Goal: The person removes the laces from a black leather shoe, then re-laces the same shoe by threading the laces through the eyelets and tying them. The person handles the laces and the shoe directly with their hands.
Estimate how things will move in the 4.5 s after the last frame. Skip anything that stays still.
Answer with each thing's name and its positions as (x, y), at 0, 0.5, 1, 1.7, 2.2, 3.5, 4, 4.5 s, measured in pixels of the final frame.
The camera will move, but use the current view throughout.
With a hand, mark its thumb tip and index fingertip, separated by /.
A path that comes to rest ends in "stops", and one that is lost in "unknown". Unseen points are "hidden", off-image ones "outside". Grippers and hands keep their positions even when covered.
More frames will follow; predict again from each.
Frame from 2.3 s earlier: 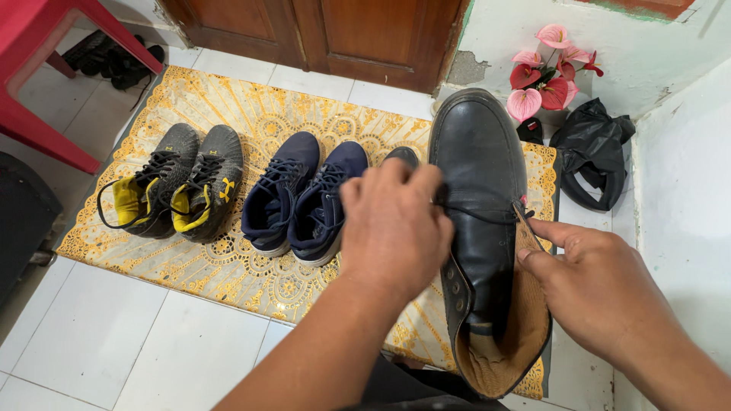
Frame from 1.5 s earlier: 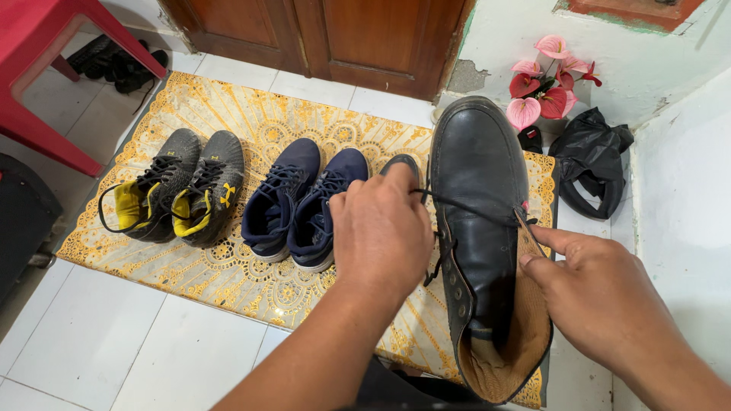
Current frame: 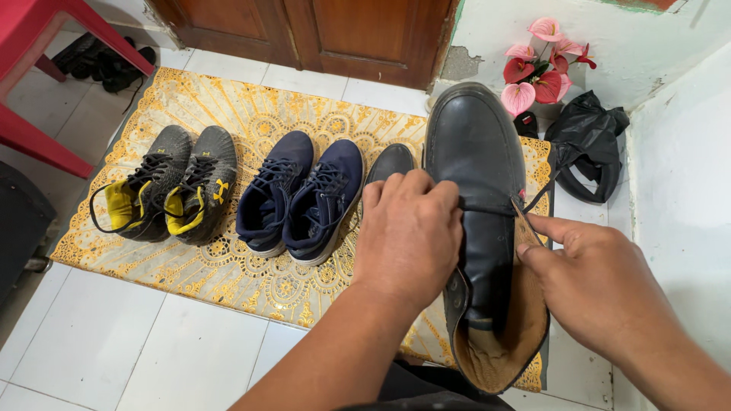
black leather shoe with tan lining: (485, 231) (491, 226) (493, 222) (493, 213) (490, 238) (483, 238) (481, 236) (483, 259)
black shoelace: (474, 208) (434, 189) (412, 202) (435, 218) hidden hidden hidden hidden
left hand: (458, 208)/(450, 208) (419, 197)/(411, 179) (372, 177)/(362, 174) (435, 212)/(427, 214) (468, 230)/(445, 227) (487, 228)/(470, 238) (520, 227)/(506, 237) (525, 193)/(513, 206)
right hand: (528, 249)/(530, 226) (532, 245)/(534, 224) (538, 245)/(536, 221) (536, 237)/(537, 217) (530, 252)/(527, 231) (510, 264)/(497, 251) (509, 267)/(498, 257) (502, 257)/(510, 239)

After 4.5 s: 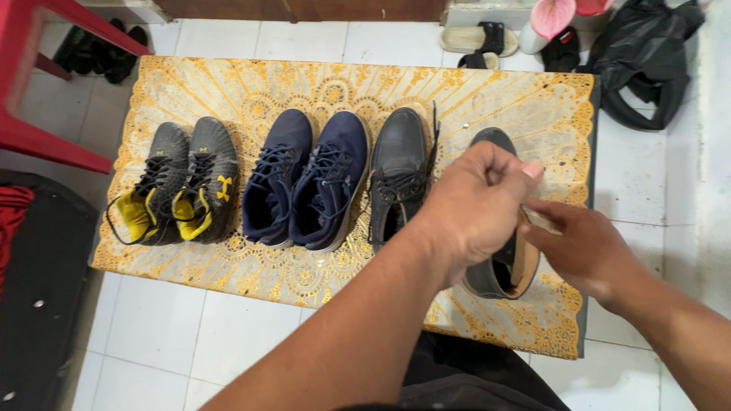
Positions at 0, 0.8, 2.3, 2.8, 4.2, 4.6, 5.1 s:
black leather shoe with tan lining: (503, 228) (486, 222) (486, 222) (486, 222) (486, 222) (486, 222) (476, 206)
black shoelace: hidden (542, 151) (534, 190) (551, 124) (503, 199) (488, 252) (531, 249)
left hand: (540, 169)/(526, 182) (540, 117)/(537, 138) (442, 195)/(459, 163) (432, 210)/(439, 214) (343, 169)/(339, 173) (402, 217)/(405, 221) (458, 249)/(446, 248)
right hand: (522, 229)/(532, 204) (511, 188)/(512, 196) (559, 177)/(520, 188) (636, 81)/(554, 99) (559, 196)/(537, 200) (503, 249)/(485, 258) (531, 238)/(526, 254)

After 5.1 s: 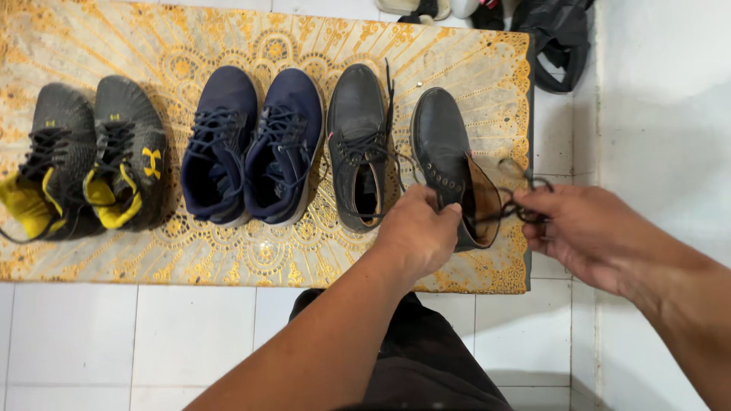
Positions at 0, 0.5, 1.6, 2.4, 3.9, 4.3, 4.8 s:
black shoelace: (521, 203) (538, 170) (556, 144) (554, 89) outside (552, 41) (565, 26)
left hand: (456, 209)/(438, 209) (470, 198)/(457, 205) (421, 186)/(413, 190) (464, 91)/(461, 59) (496, 104)/(491, 104) (403, 8)/(402, 26) outside
right hand: (521, 192)/(516, 208) (547, 155)/(532, 167) (574, 122)/(557, 138) (584, 92)/(568, 83) outside (636, 24)/(592, 38) (543, 94)/(507, 83)

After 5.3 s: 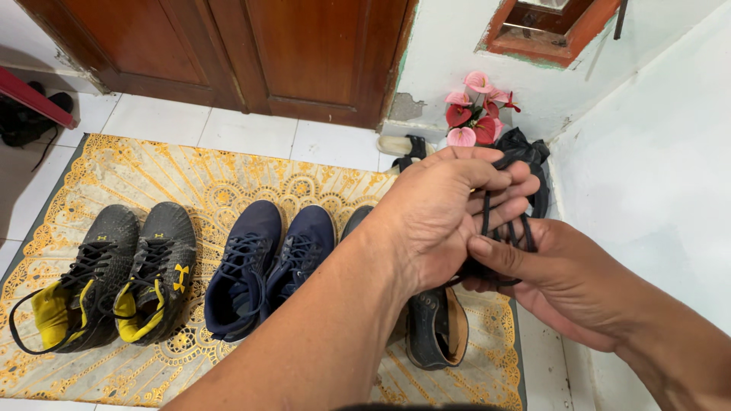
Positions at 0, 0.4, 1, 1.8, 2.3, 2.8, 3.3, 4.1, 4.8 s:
black shoelace: (500, 226) (490, 221) (489, 258) (500, 249) (509, 262) (506, 250) (516, 252) (516, 244) (503, 246)
left hand: (504, 174)/(501, 154) (454, 191)/(443, 173) (495, 198)/(500, 211) (495, 206)/(497, 204) (560, 235)/(538, 232) (498, 246)/(519, 240) (499, 266)/(520, 269) (506, 215)/(522, 203) (493, 185)/(498, 214)
right hand: (489, 242)/(471, 251) (521, 222)/(506, 218) (495, 265)/(478, 256) (514, 257)/(500, 263) (513, 255)/(500, 261) (549, 226)/(519, 227) (573, 220)/(543, 229) (532, 272)/(504, 258) (524, 268)/(519, 255)

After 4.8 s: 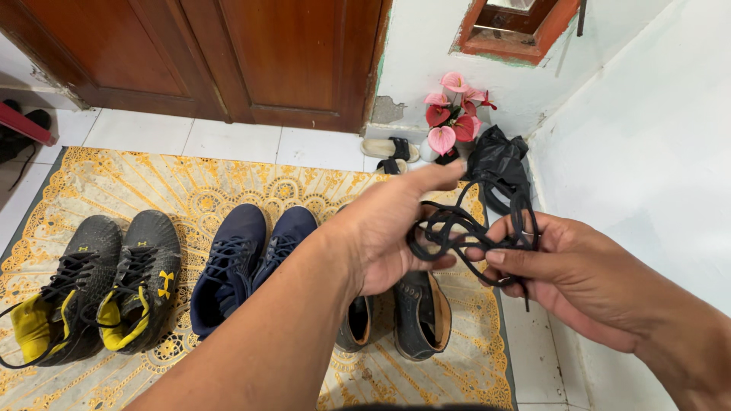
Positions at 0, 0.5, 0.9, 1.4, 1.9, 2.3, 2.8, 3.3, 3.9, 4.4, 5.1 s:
black shoelace: (474, 232) (487, 243) (478, 248) (479, 246) (486, 240) (486, 245) (496, 264) (498, 271) (494, 292) (499, 318) (482, 338)
left hand: (457, 172)/(466, 201) (465, 224)/(472, 216) (455, 234)/(468, 235) (440, 244)/(459, 225) (458, 232)/(464, 220) (447, 205)/(475, 225) (485, 230)/(488, 242) (487, 256)/(486, 235) (473, 265)/(472, 255) (493, 315)/(492, 306) (464, 318)/(470, 319)
right hand: (496, 251)/(492, 240) (524, 260)/(493, 244) (504, 247)/(490, 248) (540, 243)/(485, 243) (526, 248)/(509, 239) (529, 253)/(517, 219) (538, 255)/(522, 243) (523, 265)/(499, 263) (532, 277)/(493, 276) (516, 310)/(496, 306) (511, 336)/(494, 333)

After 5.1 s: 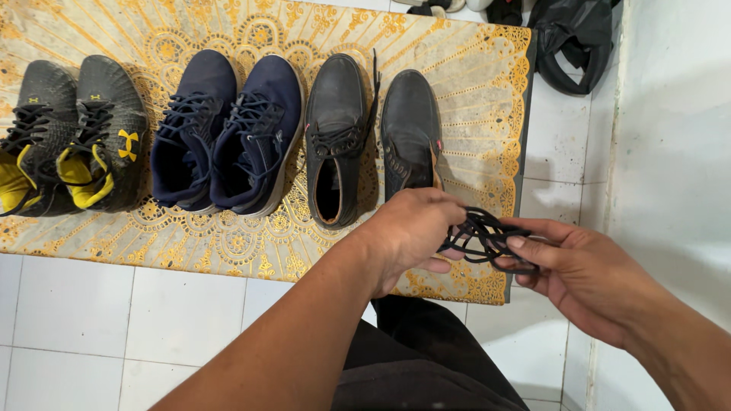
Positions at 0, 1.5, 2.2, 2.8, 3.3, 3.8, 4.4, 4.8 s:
black shoelace: (480, 237) (494, 270) (431, 274) (351, 264) (285, 251) (272, 239) (267, 245) (283, 253)
left hand: (459, 214)/(469, 215) (456, 265)/(466, 260) (425, 197)/(445, 223) (329, 252)/(334, 250) (270, 239)/(278, 238) (246, 236)/(237, 217) (257, 235)/(264, 235) (283, 227)/(289, 236)
right hand: (517, 239)/(498, 232) (532, 261)/(514, 258) (462, 257)/(444, 252) (397, 253)/(388, 245) (346, 257)/(343, 259) (365, 271)/(366, 274) (345, 249)/(342, 258) (381, 241)/(377, 248)

